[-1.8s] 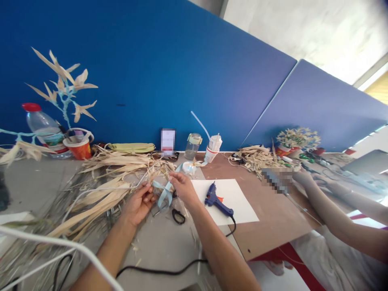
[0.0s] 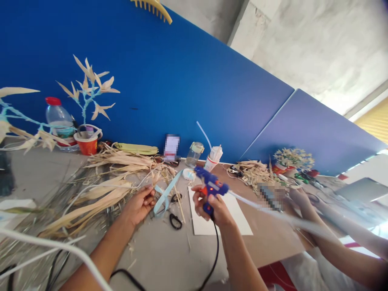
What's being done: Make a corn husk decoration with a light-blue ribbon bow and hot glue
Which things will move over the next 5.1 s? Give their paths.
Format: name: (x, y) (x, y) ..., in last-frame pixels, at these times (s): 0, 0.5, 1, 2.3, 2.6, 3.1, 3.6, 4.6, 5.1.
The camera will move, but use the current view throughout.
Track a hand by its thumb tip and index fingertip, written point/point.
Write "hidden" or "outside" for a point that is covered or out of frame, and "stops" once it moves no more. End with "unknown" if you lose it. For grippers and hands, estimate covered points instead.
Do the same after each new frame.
blue hot glue gun: (212, 185) (176, 194) (175, 198) (177, 198) (178, 196) (184, 193) (206, 204) (209, 210) (209, 210)
light-blue ribbon: (164, 196) (159, 204) (159, 205) (158, 205) (162, 201) (162, 198) stops
small corn husk flower on a stem: (154, 183) (152, 181) (153, 182) (154, 182) (154, 182) (154, 181) (156, 181) (160, 184) (163, 188)
left hand: (154, 187)/(150, 188) (153, 186)/(149, 187) (154, 186)/(151, 187) (154, 187)/(151, 187) (155, 187)/(152, 186) (155, 187)/(152, 187) (156, 187)/(153, 187) (160, 188)/(157, 188) (161, 192)/(161, 187)
right hand: (205, 193)/(195, 190) (172, 202)/(170, 204) (170, 206)/(171, 210) (171, 206)/(174, 210) (173, 205)/(173, 208) (178, 201)/(177, 201) (208, 211)/(206, 203) (164, 196)/(164, 194) (164, 193)/(165, 195)

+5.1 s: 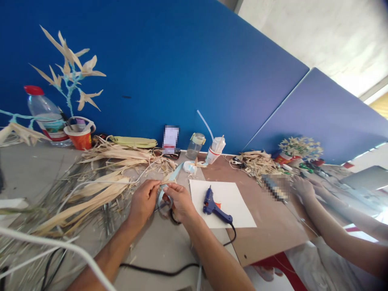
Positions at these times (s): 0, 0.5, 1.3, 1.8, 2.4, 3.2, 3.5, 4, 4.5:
light-blue ribbon: (162, 192) (167, 187) (166, 193) (163, 195) (166, 189) (165, 190) (173, 180) stops
left hand: (160, 187)/(160, 183) (159, 182)/(161, 177) (167, 190)/(162, 189) (162, 186)/(159, 183) (161, 183)/(162, 184) (164, 188)/(164, 188) (168, 193)/(168, 190) (164, 193)/(167, 188) (165, 193)/(167, 189)
right hand: (163, 188)/(164, 190) (170, 183)/(171, 189) (165, 188)/(168, 193) (165, 187)/(166, 194) (168, 186)/(169, 192) (165, 189)/(167, 196) (168, 191)/(167, 197) stops

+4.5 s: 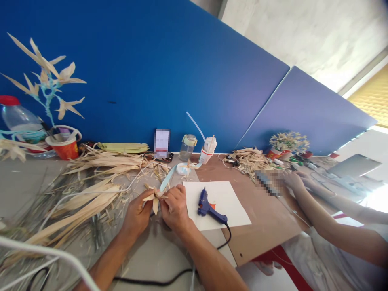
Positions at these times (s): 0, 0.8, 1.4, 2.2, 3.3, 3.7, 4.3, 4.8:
small corn husk flower on a stem: (155, 196) (154, 196) (155, 196) (160, 184) (156, 189) (153, 188) stops
left hand: (156, 199)/(158, 194) (154, 201)/(157, 200) (152, 201)/(157, 199) (149, 190)/(156, 184) (159, 196)/(161, 195) (160, 195)/(158, 192) (155, 190)/(154, 190) (158, 192)/(155, 192)
right hand: (162, 196)/(160, 203) (162, 198)/(161, 206) (160, 199)/(161, 207) (161, 192)/(163, 198) (158, 195)/(164, 202) (158, 195)/(160, 203) (155, 200)/(153, 209) (155, 202)/(157, 211)

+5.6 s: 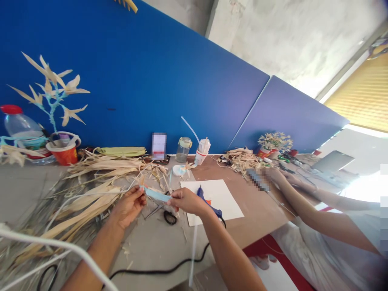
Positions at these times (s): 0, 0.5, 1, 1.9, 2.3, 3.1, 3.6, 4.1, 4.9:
light-blue ribbon: (158, 196) (170, 174) (188, 152) (177, 161) (187, 188) (161, 212) (166, 217) (166, 219) (173, 229)
small corn husk flower on a stem: (141, 183) (134, 180) (139, 181) (142, 182) (139, 181) (142, 185) (141, 186) (144, 186) (150, 187)
white ribbon spool: (179, 171) (179, 171) (216, 168) (175, 164) stops
left hand: (146, 190)/(142, 187) (139, 186)/(134, 185) (142, 188)/(137, 186) (146, 190)/(142, 187) (143, 189)/(139, 186) (145, 191)/(143, 188) (144, 192)/(143, 189) (147, 193)/(148, 189) (155, 194)/(157, 189)
right hand: (168, 203)/(174, 209) (203, 163)/(197, 161) (223, 115)/(225, 119) (191, 116)/(187, 116) (198, 165)/(196, 162) (165, 186)/(162, 181) (214, 216)/(212, 208) (213, 211)/(207, 197) (209, 203)/(205, 189)

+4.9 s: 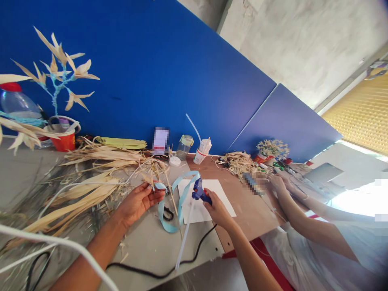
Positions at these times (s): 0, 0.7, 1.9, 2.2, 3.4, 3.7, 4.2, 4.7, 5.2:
blue hot glue gun: (199, 192) (216, 228) (169, 190) (169, 190) (166, 192) (167, 192) (168, 191) (165, 192) (165, 193)
light-blue ribbon: (170, 225) (175, 220) (190, 193) stops
small corn husk flower on a stem: (150, 181) (148, 178) (134, 174) (137, 175) stops
left hand: (154, 188)/(157, 184) (150, 186)/(152, 182) (138, 181)/(138, 178) (139, 182)/(139, 180) (144, 183)/(145, 180) (144, 182)/(143, 181) (144, 182)/(144, 181) (145, 181)/(145, 180) (142, 180)/(141, 179)
right hand: (206, 202)/(203, 189) (233, 232)/(219, 220) (166, 200)/(160, 200) (162, 199)/(158, 200) (160, 202)/(164, 206) (161, 201)/(163, 204) (160, 200)/(163, 203) (160, 200)/(164, 206) (160, 201)/(165, 206)

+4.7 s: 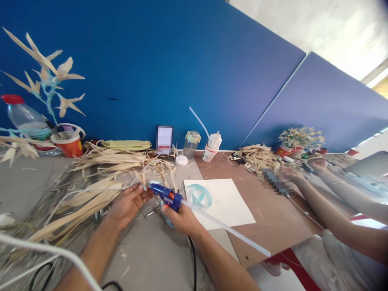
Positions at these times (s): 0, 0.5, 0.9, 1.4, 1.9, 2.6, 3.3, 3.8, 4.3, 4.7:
blue hot glue gun: (169, 197) (168, 198) (173, 197) (183, 193) (222, 198) (216, 205) stops
light-blue ribbon: (198, 196) (198, 197) (198, 197) (168, 219) (175, 224) (168, 223) (175, 222) (174, 225) (174, 226) (175, 229)
small corn husk flower on a stem: (143, 179) (140, 178) (141, 178) (139, 178) (142, 179) (148, 181) (152, 186) (151, 186) (153, 184) (150, 186)
left hand: (147, 186)/(146, 184) (144, 185)/(143, 184) (144, 185)/(143, 184) (144, 185)/(140, 185) (145, 186)/(143, 183) (151, 187)/(153, 181) (152, 190)/(153, 181) (150, 191)/(147, 176) (155, 188)/(153, 182) (154, 189)/(150, 186)
right hand: (162, 207)/(168, 213) (162, 208)/(169, 213) (166, 205)/(171, 211) (178, 204)/(181, 203) (221, 203)/(225, 202) (157, 181)/(155, 183) (160, 196)/(165, 197) (156, 198)/(158, 200) (156, 198)/(156, 199) (156, 203)/(154, 210)

